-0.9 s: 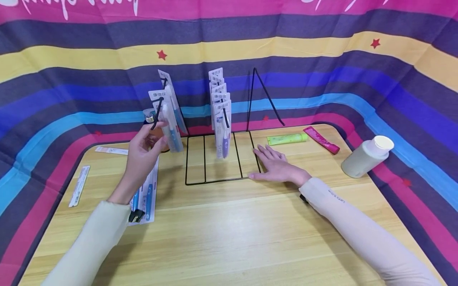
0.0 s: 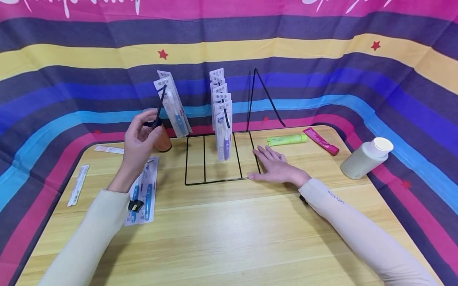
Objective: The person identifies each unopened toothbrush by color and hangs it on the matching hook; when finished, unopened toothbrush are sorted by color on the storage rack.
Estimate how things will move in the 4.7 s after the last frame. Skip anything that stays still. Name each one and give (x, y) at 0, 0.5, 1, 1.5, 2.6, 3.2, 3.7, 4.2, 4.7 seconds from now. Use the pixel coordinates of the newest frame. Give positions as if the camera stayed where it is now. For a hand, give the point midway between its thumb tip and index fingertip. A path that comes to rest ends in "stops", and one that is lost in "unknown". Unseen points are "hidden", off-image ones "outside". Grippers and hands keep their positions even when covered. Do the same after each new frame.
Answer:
packaged blue toothbrush: (135, 195) (135, 195) (135, 195) (128, 191) (120, 150) (151, 158) (159, 156) (165, 136) (170, 118)
left hand: (154, 118) (124, 152) (128, 183) (124, 187) (115, 159) (144, 175) (152, 170) (159, 150) (162, 130)

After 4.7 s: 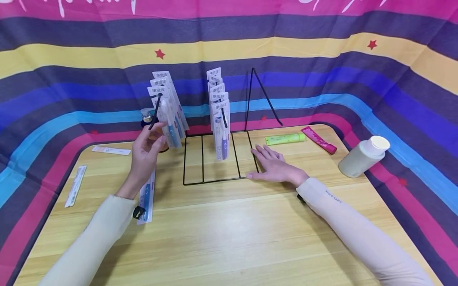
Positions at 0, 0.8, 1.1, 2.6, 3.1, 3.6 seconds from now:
packaged blue toothbrush: (147, 195) (147, 195) (147, 195) (123, 152) (142, 154) (154, 155)
left hand: (160, 130) (141, 162) (142, 179) (121, 160) (140, 171) (152, 171)

